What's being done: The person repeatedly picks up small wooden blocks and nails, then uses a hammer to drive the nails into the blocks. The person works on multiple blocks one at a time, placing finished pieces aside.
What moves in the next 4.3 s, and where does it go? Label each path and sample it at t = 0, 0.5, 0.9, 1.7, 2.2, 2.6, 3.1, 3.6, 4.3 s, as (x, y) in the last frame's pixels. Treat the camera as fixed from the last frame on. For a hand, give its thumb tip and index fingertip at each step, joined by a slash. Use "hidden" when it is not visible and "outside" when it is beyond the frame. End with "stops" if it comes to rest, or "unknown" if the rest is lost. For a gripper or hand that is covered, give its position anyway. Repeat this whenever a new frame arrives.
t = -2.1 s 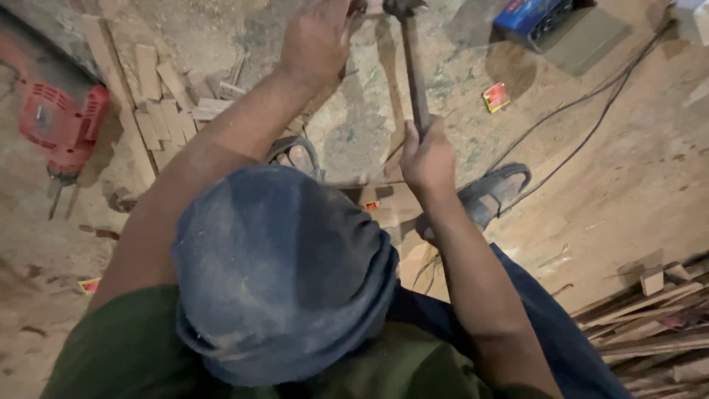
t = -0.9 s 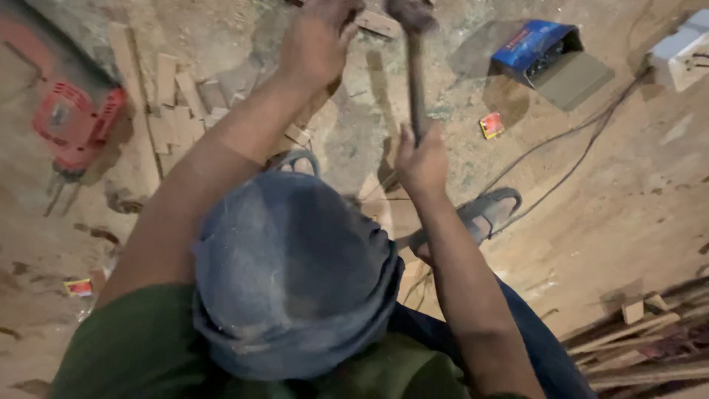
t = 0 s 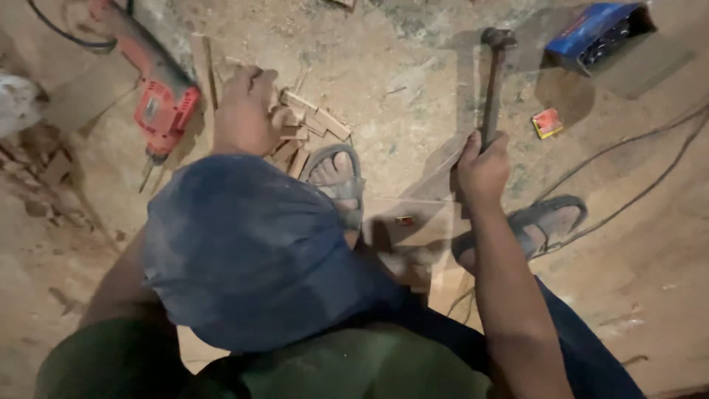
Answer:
claw hammer: (492, 91) (497, 103) (493, 106) (508, 175) stops
blue cardboard nail box: (598, 35) (598, 35) (598, 35) (538, 87) (563, 26) (551, 26) outside (643, 49) (620, 59)
small wooden block: hidden (300, 97) (287, 121) (303, 32) hidden hidden hidden hidden hidden
left hand: (287, 118)/(277, 76) (293, 102)/(295, 75) (282, 124)/(271, 101) (285, 33)/(284, 3) (442, 243)/(463, 230) (430, 219)/(442, 194) (434, 197)/(452, 178) (402, 166)/(415, 164) (449, 239)/(453, 232)
right hand: (475, 136)/(485, 139) (471, 137)/(481, 140) (467, 135)/(479, 138) (520, 91)/(529, 87) (545, 15)/(568, 5) outside outside (537, 19)/(536, 12) (600, 13)/(582, 27)

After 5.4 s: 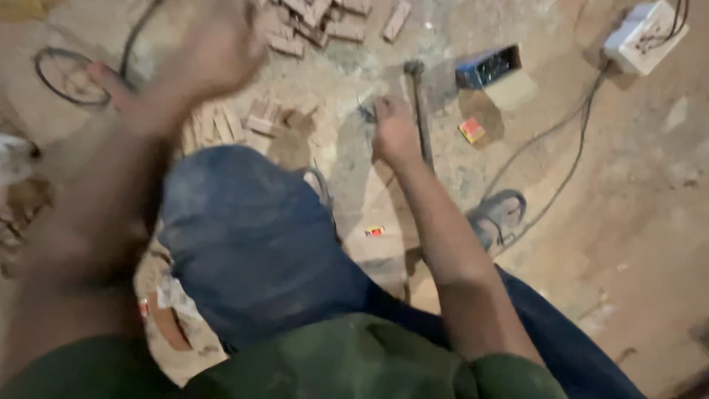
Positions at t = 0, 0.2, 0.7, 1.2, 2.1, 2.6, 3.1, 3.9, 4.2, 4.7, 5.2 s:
claw hammer: (422, 122) (422, 122) (427, 75) (426, 79) (420, 98) (431, 112) (406, 127) (402, 123) (420, 111) (428, 107) (429, 111)
small wooden block: hidden (328, 62) (355, 20) (355, 20) (355, 70) (361, 76) (359, 81) (359, 81) (356, 66) (352, 57) (352, 57)
bunch of nails: (368, 112) (360, 96) (355, 97) (349, 98) stops
right hand: (380, 116)/(376, 97) (371, 127)/(367, 102) (416, 131)/(434, 117) (420, 122)/(428, 117) (417, 148)/(430, 140) (426, 161)/(438, 153) (410, 169)/(422, 156) (409, 167)/(421, 163) (419, 159)/(429, 157) (423, 148)/(433, 148) (424, 151)/(434, 151)

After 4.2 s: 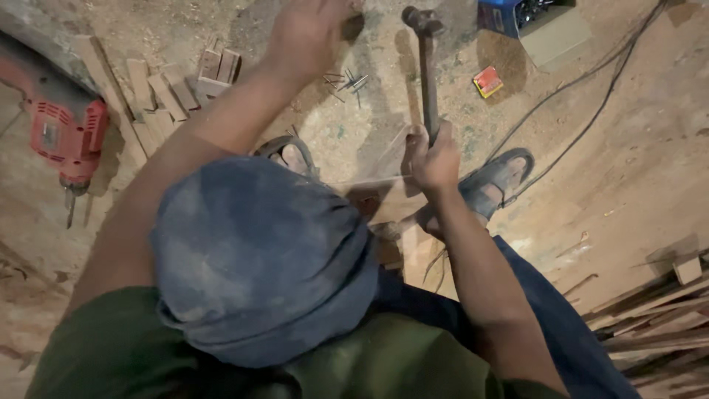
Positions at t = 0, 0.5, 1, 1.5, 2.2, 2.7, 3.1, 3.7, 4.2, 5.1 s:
claw hammer: (428, 75) (436, 71) (437, 75) (426, 62) (404, 57) (393, 61) (395, 80) (440, 66) (438, 73) (434, 64)
small wooden block: (350, 17) (343, 3) (343, 3) outside (354, 0) (348, 3) (361, 4) outside hidden hidden
small wooden block: (269, 71) (269, 71) (269, 71) (269, 71) (269, 71) (269, 71) (269, 71) (269, 71) (283, 80) (324, 12)
left hand: (343, 22)/(357, 13) (352, 95)/(355, 83) (301, 4)/outside outside (341, 7)/outside (338, 11)/outside (342, 14)/outside outside (285, 95)/(273, 70) (326, 86)/(327, 81)
right hand: (421, 130)/(432, 127) (425, 117)/(436, 116) (425, 119)/(437, 118) (421, 120)/(432, 115) (408, 114)/(420, 103) (403, 111)/(417, 101) (405, 123)/(414, 117) (432, 111)/(442, 108) (427, 118)/(438, 115) (424, 114)/(435, 115)

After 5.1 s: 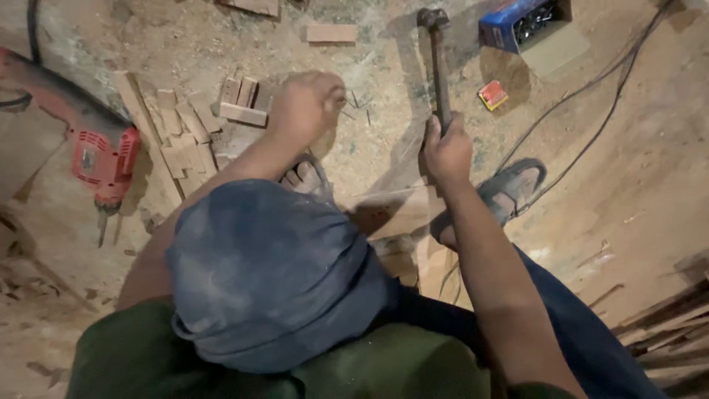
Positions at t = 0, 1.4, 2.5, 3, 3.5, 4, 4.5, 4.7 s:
claw hammer: (439, 73) (412, 89) (416, 83) (435, 78) (452, 81) stops
small wooden block: (331, 34) (340, 44) (338, 39) (339, 31) (351, 20) stops
left hand: (336, 100)/(337, 96) (343, 45)/(341, 27) (342, 42)/(341, 17) (344, 43)/(345, 10) (347, 112)/(353, 105) (346, 131)/(345, 121) (338, 76)/(336, 57) (319, 33)/(325, 30)
right hand: (433, 121)/(444, 120) (412, 138)/(424, 128) (412, 139)/(425, 130) (422, 135)/(434, 134) (439, 127)/(449, 130) stops

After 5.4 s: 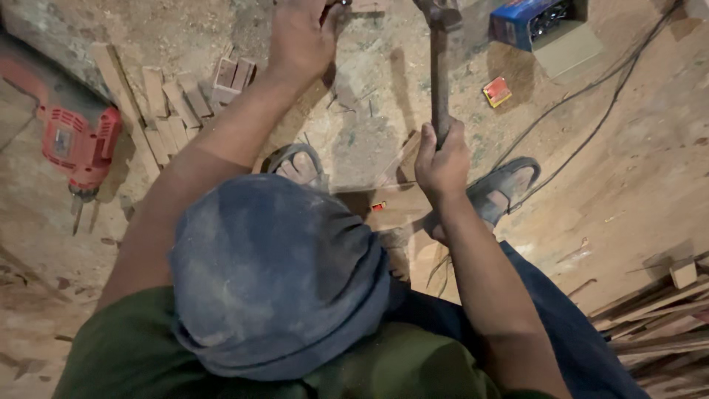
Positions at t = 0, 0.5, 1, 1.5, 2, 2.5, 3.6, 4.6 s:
claw hammer: (440, 69) (412, 73) (388, 58) (394, 60) (398, 63) (461, 78) (463, 71) (463, 71)
small wooden block: (363, 6) (361, 5) (342, 7) (344, 10) (343, 11) (299, 20) hidden hidden
small wooden block: (225, 94) (225, 94) (225, 94) (225, 94) (225, 94) hidden (380, 16) (340, 4)
left hand: (339, 11)/outside (340, 14)/outside (345, 13)/outside (343, 20)/outside (341, 14)/outside (273, 34)/(268, 5) (377, 37)/(383, 16) (334, 84)/(337, 75)
right hand: (427, 128)/(440, 121) (408, 127)/(422, 117) (400, 118)/(414, 112) (400, 122)/(413, 114) (404, 118)/(418, 115) (443, 120)/(457, 122) stops

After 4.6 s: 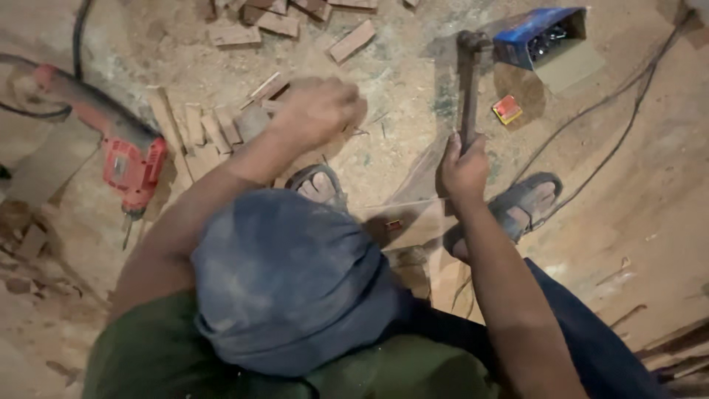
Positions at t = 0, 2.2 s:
claw hammer: (470, 94) (448, 91)
right hand: (455, 138)/(467, 140) (439, 137)/(448, 133)

